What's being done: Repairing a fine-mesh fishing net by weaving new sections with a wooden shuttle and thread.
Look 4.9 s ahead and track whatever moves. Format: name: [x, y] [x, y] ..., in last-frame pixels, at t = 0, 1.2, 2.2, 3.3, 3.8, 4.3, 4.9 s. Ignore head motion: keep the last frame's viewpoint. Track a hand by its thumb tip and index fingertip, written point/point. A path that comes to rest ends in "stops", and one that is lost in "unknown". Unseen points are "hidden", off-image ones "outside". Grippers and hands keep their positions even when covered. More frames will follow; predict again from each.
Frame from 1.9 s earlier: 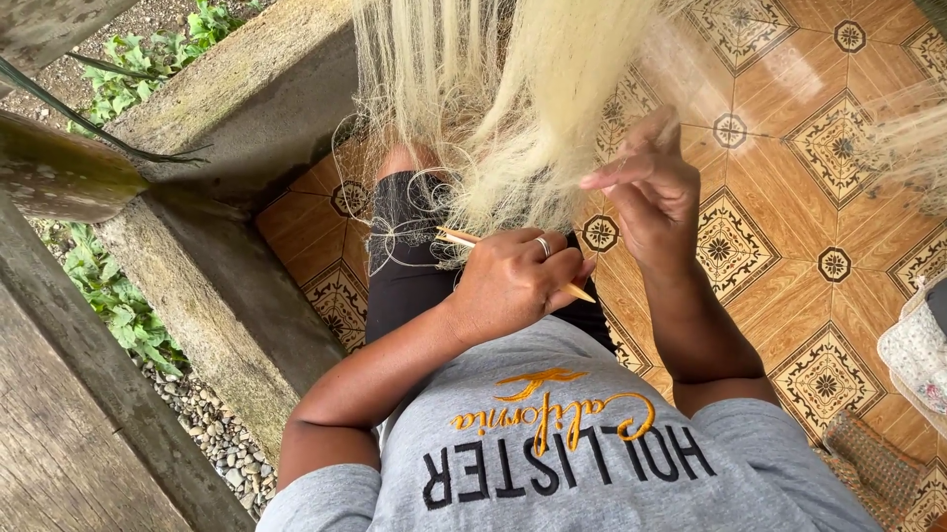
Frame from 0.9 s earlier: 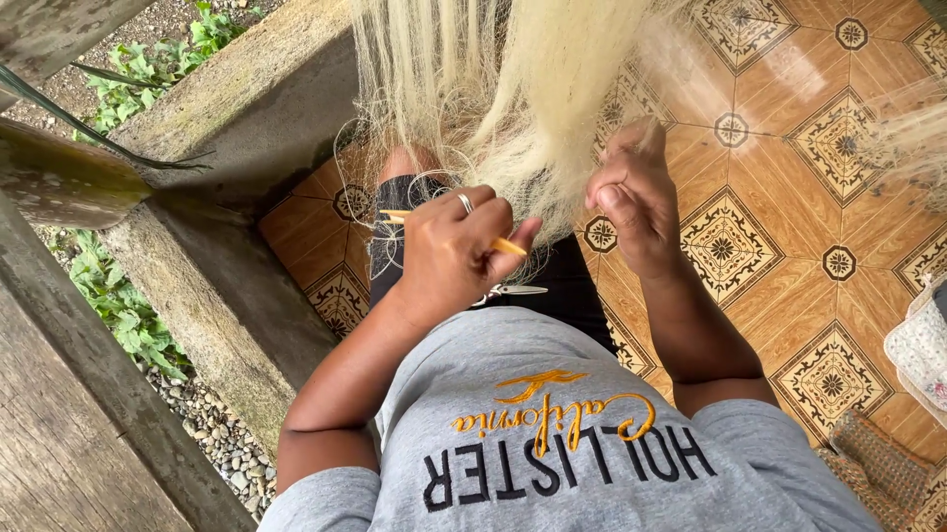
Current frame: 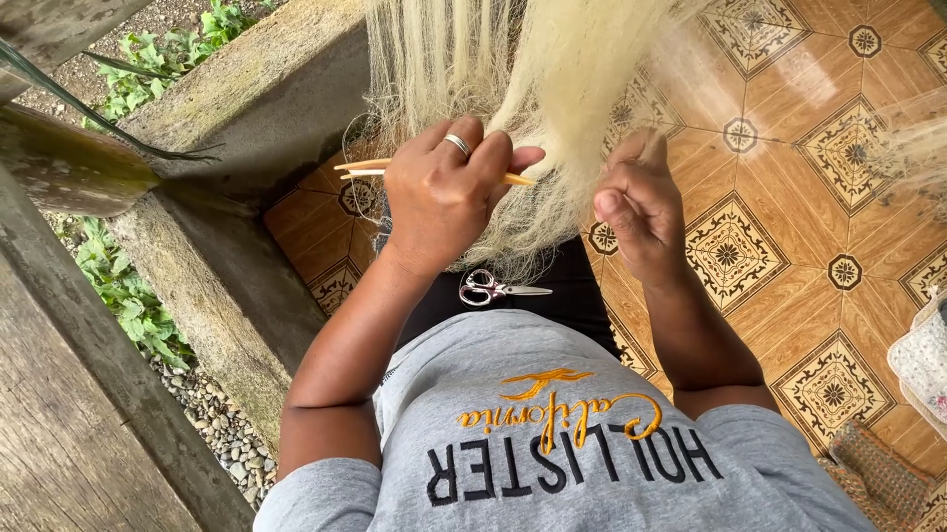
wooden netting shuttle: [435, 170] [485, 250] [532, 271] [529, 273] [523, 263] [525, 267] [479, 209]
left hand: [526, 151]/[479, 174] [548, 242]/[516, 267] [605, 273]/[577, 284] [596, 277]/[567, 291] [596, 264]/[562, 273] [594, 270]/[563, 277] [510, 206]/[513, 221]
right hand: [602, 192]/[608, 216] [601, 180]/[593, 175] [621, 216]/[588, 209] [593, 254]/[585, 246] [611, 232]/[596, 215] [587, 216]/[571, 210] [608, 180]/[600, 175]

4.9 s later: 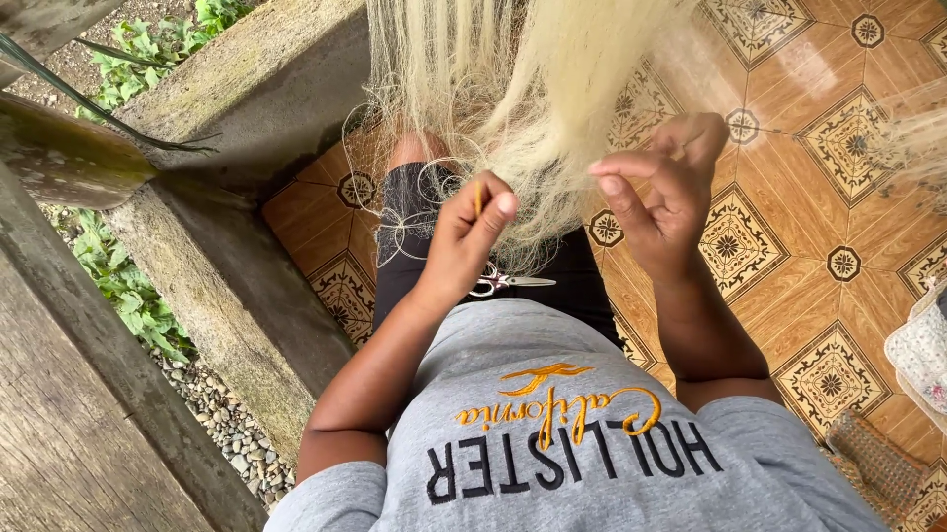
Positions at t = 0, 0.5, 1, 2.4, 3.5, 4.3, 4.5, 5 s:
wooden netting shuttle: [479, 201] [426, 201] [485, 229] [601, 206] [595, 207] [594, 200] [592, 193] [509, 196]
pale fine-mesh fishing net: [550, 103] [549, 106] [550, 104] [568, 88] [559, 87] [561, 84] [562, 82] [571, 77]
left hand: [510, 198]/[513, 214] [444, 189]/[472, 130] [478, 185]/[512, 177] [597, 218]/[622, 176] [590, 222]/[611, 182] [588, 216]/[608, 176] [578, 206]/[598, 175] [555, 180]/[592, 170]
right hand: [610, 172]/[603, 167] [634, 167]/[625, 167] [673, 155]/[673, 157] [617, 192]/[621, 194] [611, 190]/[613, 188] [608, 189]/[611, 192] [602, 187]/[606, 188] [600, 193]/[597, 190]

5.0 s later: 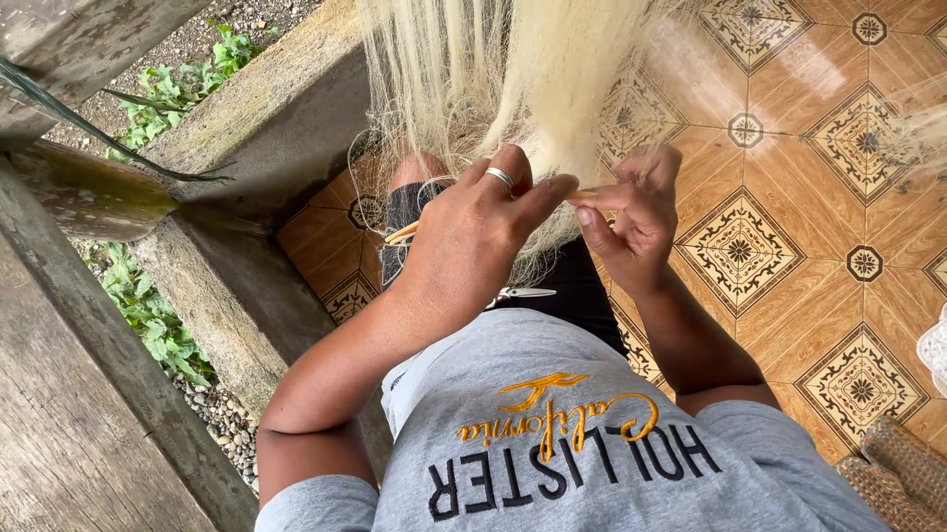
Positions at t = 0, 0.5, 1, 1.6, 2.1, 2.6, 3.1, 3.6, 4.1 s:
wooden netting shuttle: [488, 211] [533, 222] [634, 300] [563, 314] [549, 240] [562, 287] [522, 294] [461, 206] [466, 198]
pale fine-mesh fishing net: [545, 96] [539, 96] [528, 111] [532, 118] stops
left hand: [531, 193]/[565, 182] [584, 208]/[607, 192] [675, 395]/[669, 413] [566, 319]/[577, 298] [555, 248]/[534, 223] [572, 297]/[583, 283] [534, 327]/[544, 313] [422, 169]/[426, 158] [402, 138]/[416, 124]
right hand: [581, 203]/[579, 201] [559, 226]/[575, 230] [587, 213]/[578, 219] [608, 210]/[579, 203] [593, 215]/[577, 216] [591, 212]/[570, 205] [592, 186]/[578, 181] [588, 194]/[583, 190] [594, 173]/[591, 166]

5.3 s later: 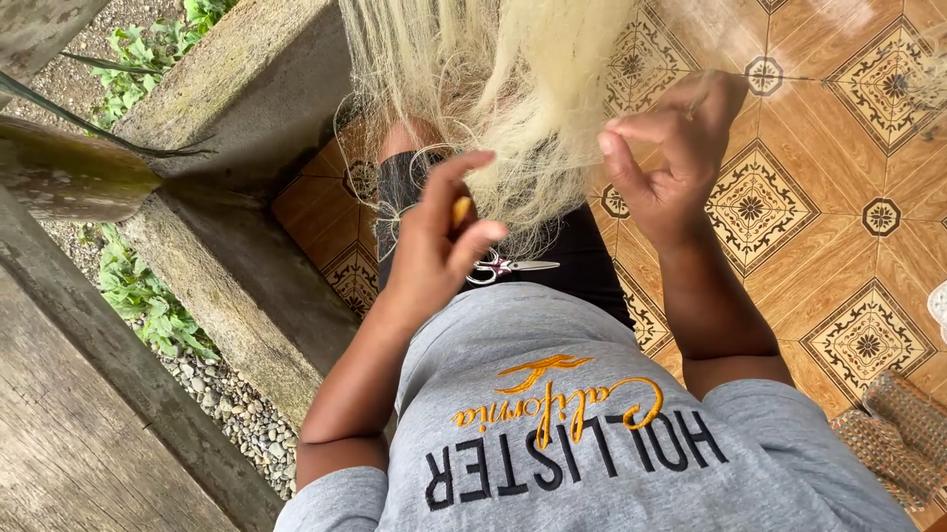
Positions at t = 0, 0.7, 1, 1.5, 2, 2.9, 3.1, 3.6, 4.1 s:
wooden netting shuttle: [462, 211] [422, 273] [463, 275] [476, 223] [485, 222] [461, 206] [466, 204] [437, 196] [452, 186]
pale fine-mesh fishing net: [533, 92] [537, 92] [534, 94] [534, 91] [524, 85] [510, 84] stops
left hand: [506, 223]/[486, 152] [463, 263]/[480, 277] [517, 267]/[524, 276] [552, 213]/[538, 198] [542, 212]/[541, 216] [543, 218]/[524, 173] [546, 206]/[530, 178] [510, 184]/[509, 180] [525, 178]/[518, 171]
right hand: [609, 127]/[622, 128] [604, 149]/[610, 145] [596, 158]/[600, 153] [568, 179]/[569, 167] [561, 192]/[557, 173] [539, 187]/[535, 181] [543, 185]/[537, 180] [540, 190]/[529, 179] [533, 185]/[523, 173]

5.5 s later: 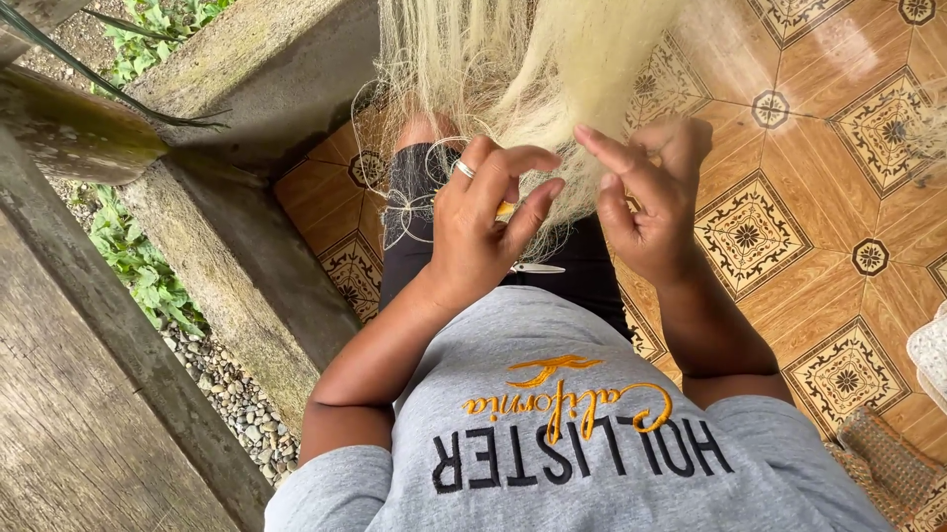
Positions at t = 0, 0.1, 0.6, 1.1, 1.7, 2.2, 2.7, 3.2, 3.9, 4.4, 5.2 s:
wooden netting shuttle: [500, 211] [481, 207] [477, 204] [493, 182] [463, 197] [495, 116] [508, 123] [505, 120] [515, 204] [504, 220] [506, 234]
small metal scissors: [522, 267] [522, 267] [522, 267] [522, 267] [522, 267] [522, 267] [522, 267] [522, 267] [522, 267] [522, 267] [501, 303]
pale fine-mesh fishing net: [559, 89] [558, 90] [561, 85] [567, 83] [557, 75] [567, 66] [586, 29] [576, 40] [537, 94] [510, 108] [560, 57]
left hand: [563, 181]/[556, 156] [567, 184]/[567, 167] [563, 172]/[572, 163] [561, 154]/[557, 149] [547, 182]/[541, 173] [577, 112]/[577, 111] [590, 128]/[585, 122] [583, 118]/[586, 116] [488, 188]/[501, 182] [478, 244]/[474, 232] [486, 317]/[496, 285]
right hand: [612, 168]/[580, 132] [608, 172]/[577, 134] [599, 184]/[556, 142] [597, 166]/[575, 130] [563, 172]/[538, 140] [600, 132]/[599, 105] [602, 113]/[613, 117] [621, 119]/[615, 119] [601, 120]/[606, 127] [568, 108]/[570, 117] [605, 117]/[597, 124]

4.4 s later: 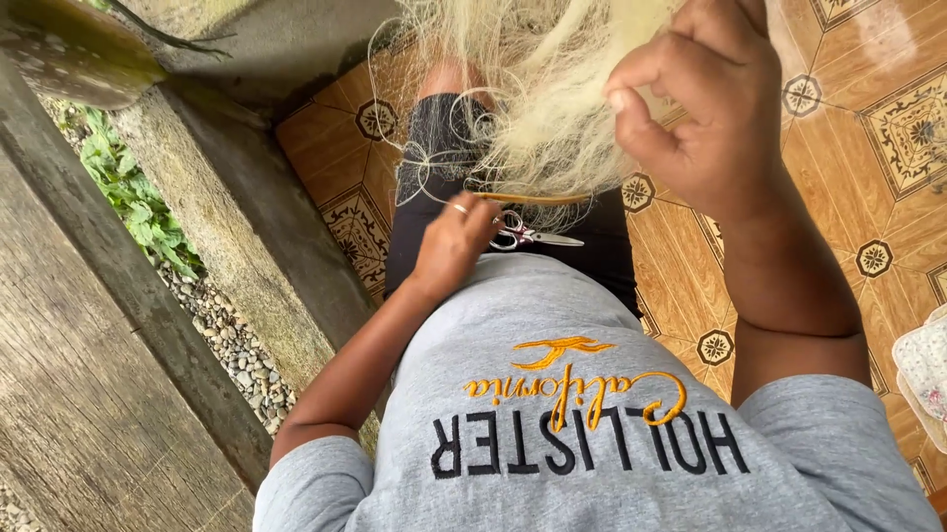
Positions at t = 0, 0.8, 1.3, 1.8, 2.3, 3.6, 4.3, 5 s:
small metal scissors: [528, 235] [531, 283] [591, 223] [598, 204] [597, 194] [592, 184] [518, 276] [541, 257]
pale fine-mesh fishing net: [562, 77] [626, 24] [636, 17] [647, 20] [646, 13] [639, 20] [588, 71] [589, 86]
left hand: [496, 221]/[493, 207] [500, 298]/[513, 265] [570, 253]/[570, 203] [573, 224]/[570, 183] [575, 217]/[574, 177] [561, 206]/[572, 172] [500, 277]/[504, 260] [529, 227]/[543, 225]
right hand: [625, 83]/[628, 93] [666, 96]/[654, 104] [670, 129]/[657, 127] [664, 138]/[655, 137] [666, 145]/[655, 145] [656, 136]/[667, 149] [680, 70]/[676, 77] [672, 72]/[673, 84]

